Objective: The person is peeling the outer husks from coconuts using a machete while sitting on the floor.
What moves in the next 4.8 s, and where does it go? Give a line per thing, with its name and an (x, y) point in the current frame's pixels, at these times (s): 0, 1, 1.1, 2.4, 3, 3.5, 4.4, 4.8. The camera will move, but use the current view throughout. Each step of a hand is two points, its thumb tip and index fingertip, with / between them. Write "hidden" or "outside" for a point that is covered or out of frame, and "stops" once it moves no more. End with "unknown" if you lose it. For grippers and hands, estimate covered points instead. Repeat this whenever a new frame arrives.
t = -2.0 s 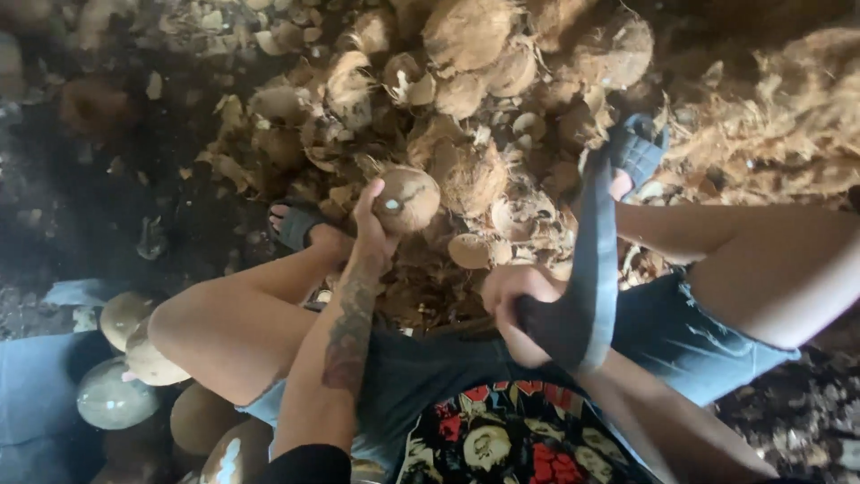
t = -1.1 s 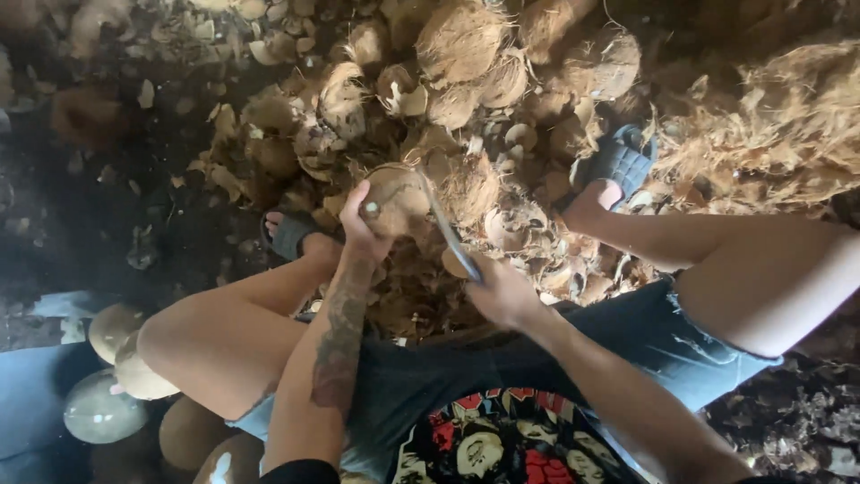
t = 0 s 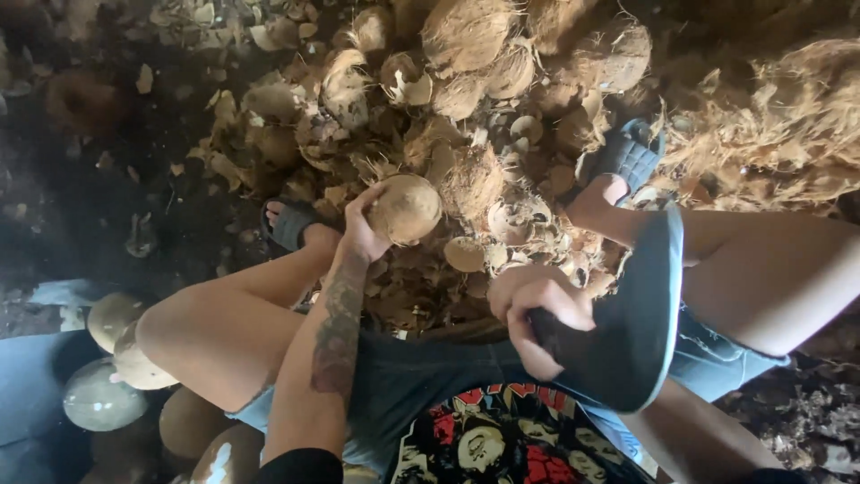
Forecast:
curved machete: (638, 323) (484, 243) (490, 213) (562, 242) (603, 297) (499, 222) (467, 244) (629, 283)
left hand: (378, 178)/(396, 186) (382, 173)/(400, 175) (389, 178)/(402, 176) (386, 181)/(398, 180) (383, 177)/(398, 179) (384, 179)/(396, 176) (384, 190)/(391, 168) (391, 181)/(384, 167)
right hand: (501, 299)/(498, 308) (485, 280)/(487, 294) (493, 282)/(493, 283) (508, 314)/(497, 280) (502, 308)/(496, 308) (490, 300)/(488, 300) (478, 293)/(478, 282) (500, 303)/(502, 302)

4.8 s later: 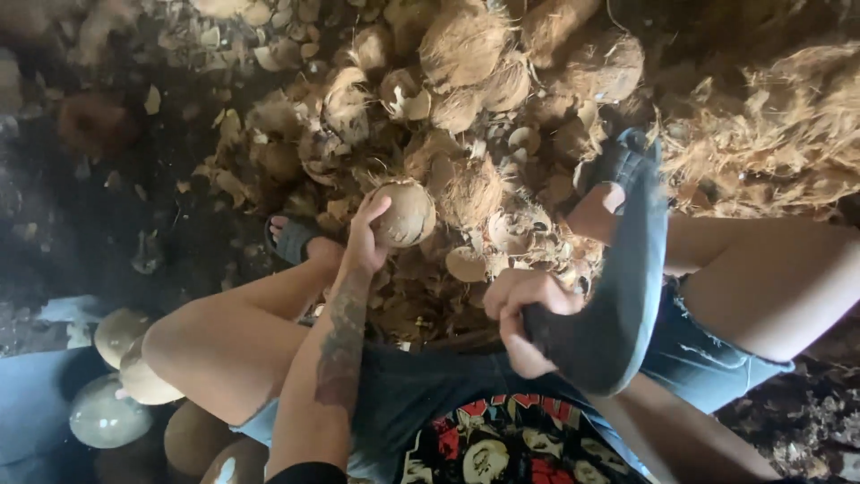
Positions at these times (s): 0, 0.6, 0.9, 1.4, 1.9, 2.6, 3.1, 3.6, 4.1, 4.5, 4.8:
curved machete: (625, 282) (609, 285) (458, 236) (485, 274) (570, 317) (492, 248) (493, 248) (464, 243) (463, 254) (492, 223) (488, 264)
left hand: (390, 191)/(383, 178) (392, 199)/(383, 181) (391, 209)/(387, 182) (363, 192)/(384, 190) (394, 186)/(397, 188) (396, 193)/(402, 183) (381, 202)/(397, 199) (371, 204)/(388, 200) (375, 192)/(397, 198) (385, 202)/(399, 201) (392, 217)/(404, 192)
right hand: (499, 306)/(500, 305) (495, 303)/(493, 298) (461, 304)/(469, 312) (484, 286)/(490, 302) (503, 312)/(504, 289) (496, 291)/(496, 298) (497, 298)/(500, 305) (496, 299)/(499, 298) (501, 314)/(500, 292) (490, 317)/(496, 337) (498, 311)/(502, 310)

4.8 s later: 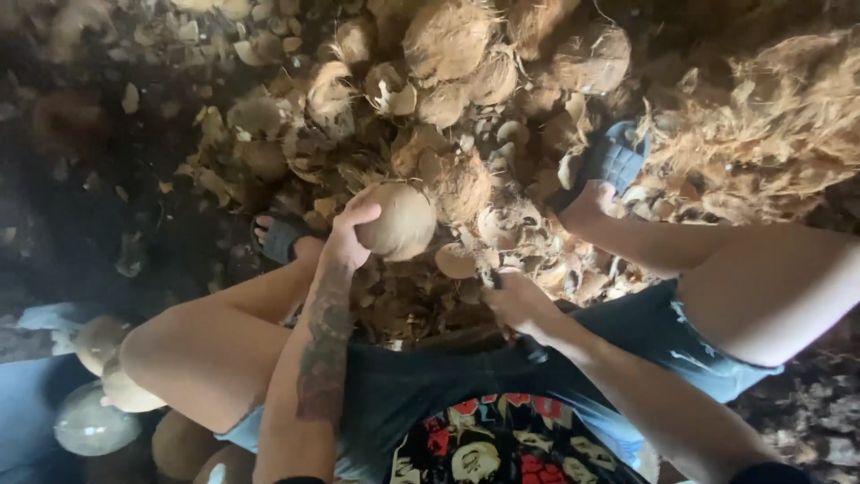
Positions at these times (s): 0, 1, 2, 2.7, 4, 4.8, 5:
round brown coconut: (396, 222) (405, 216) (387, 203) (393, 200) (382, 214) (393, 222) (397, 224)
curved machete: (478, 255) (686, 314) (472, 244) (467, 234) (486, 246) (507, 295) (492, 243)
left hand: (379, 211)/(391, 185) (402, 207)/(392, 182) (368, 196)/(369, 163) (370, 191)/(378, 166) (348, 193)/(374, 177) (379, 187)/(386, 191) (392, 185)/(400, 174)
right hand: (489, 303)/(494, 302) (507, 308)/(509, 306) (488, 298)/(493, 300) (475, 303)/(477, 310) (492, 292)/(494, 302) (500, 297)/(500, 299) (506, 291)/(509, 302)

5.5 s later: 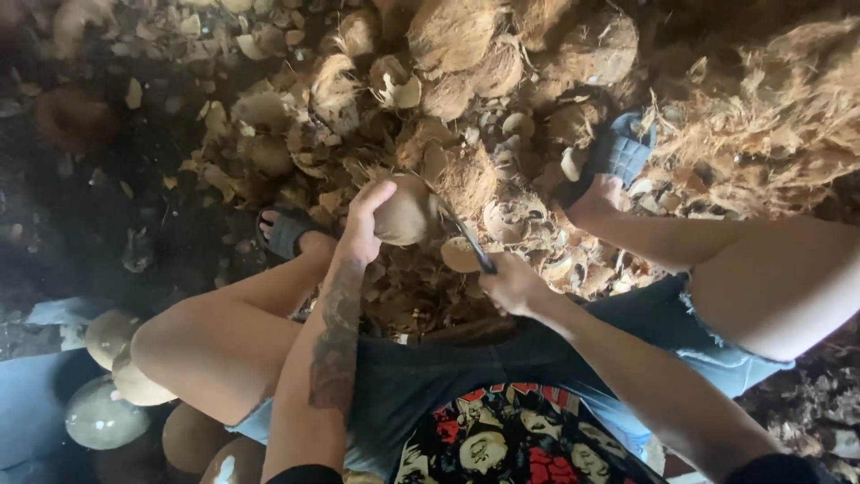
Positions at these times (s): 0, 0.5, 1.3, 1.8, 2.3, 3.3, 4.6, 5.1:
round brown coconut: (402, 210) (392, 196) (389, 203) (393, 208) (382, 190) (386, 210) stops
curved machete: (461, 229) (499, 169) (579, 195) (449, 212) (456, 217) (448, 239) (477, 254) (451, 234)
left hand: (387, 184)/(390, 177) (349, 186)/(375, 173) (379, 185)/(376, 172) (367, 181)/(377, 169) (353, 189)/(357, 161) (367, 188)/(374, 176) (357, 173)/(387, 176) (358, 177)/(383, 178)
right hand: (480, 293)/(479, 285) (467, 255)/(474, 253) (492, 295)/(483, 283) (470, 296)/(471, 271) (478, 294)/(479, 302) (462, 296)/(463, 284) (478, 289)/(478, 301) (472, 294)/(468, 291)

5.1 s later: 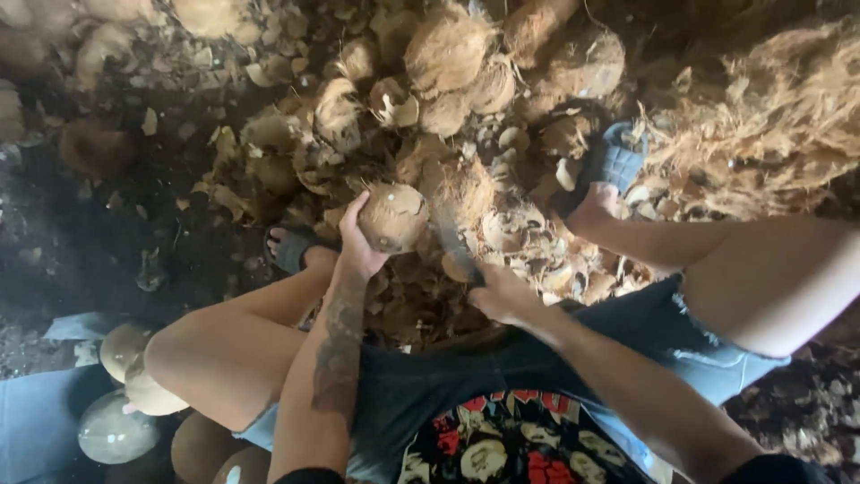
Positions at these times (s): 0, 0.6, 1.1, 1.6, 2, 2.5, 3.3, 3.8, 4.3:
round brown coconut: (394, 218) (401, 221) (401, 209) (398, 211) (405, 208) (407, 225) (414, 243) (403, 224) (406, 219)
curved machete: (454, 242) (485, 260) (459, 242) (596, 313) (487, 253) (482, 220) (501, 224) (470, 256) (601, 361)
left hand: (365, 189)/(389, 190) (368, 190)/(386, 188) (391, 191)/(391, 186) (382, 190)/(392, 183) (375, 187)/(396, 184) (378, 201)/(397, 194) (391, 244)/(414, 196) (378, 194)/(392, 195) (390, 191)/(398, 191)
right hand: (475, 301)/(472, 297) (490, 294)/(492, 299) (481, 275)/(479, 291) (486, 300)/(482, 290) (482, 287)/(483, 285) (490, 288)/(492, 293) (491, 304)/(490, 309) (473, 306)/(476, 288) (484, 315)/(478, 332)

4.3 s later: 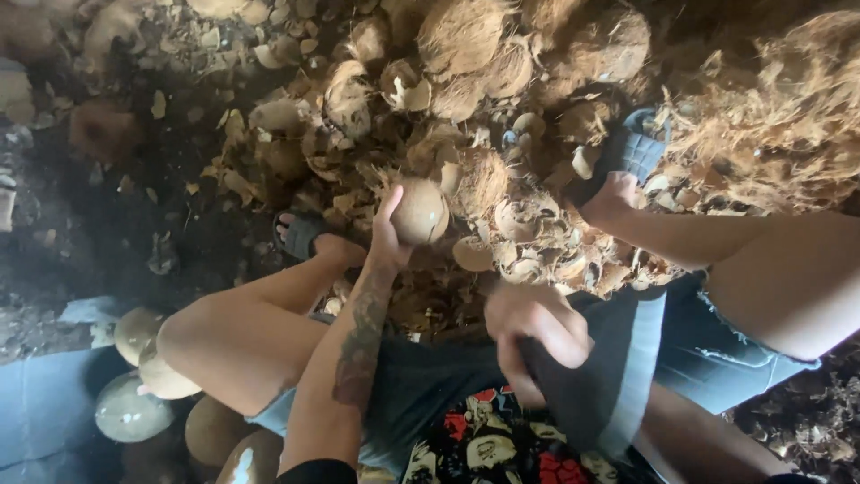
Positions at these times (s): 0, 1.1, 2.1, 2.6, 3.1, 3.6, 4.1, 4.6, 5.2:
curved machete: (621, 370) (469, 243) (633, 316) (520, 258) (466, 239) (594, 177) (470, 226) (604, 158) (497, 231)
left hand: (402, 182)/(410, 182) (393, 184)/(414, 170) (399, 191)/(424, 189) (387, 174)/(408, 170) (391, 182)/(408, 176) (382, 188)/(412, 179) (382, 192)/(401, 188) (385, 187)/(404, 182) (414, 190)/(418, 188)
right hand: (498, 316)/(492, 334) (482, 316)/(480, 312) (512, 320)/(507, 312) (503, 295)/(494, 299) (483, 301)/(486, 300) (519, 321)/(529, 317) (481, 297)/(484, 299) (529, 304)/(540, 293) (493, 293)/(491, 299)

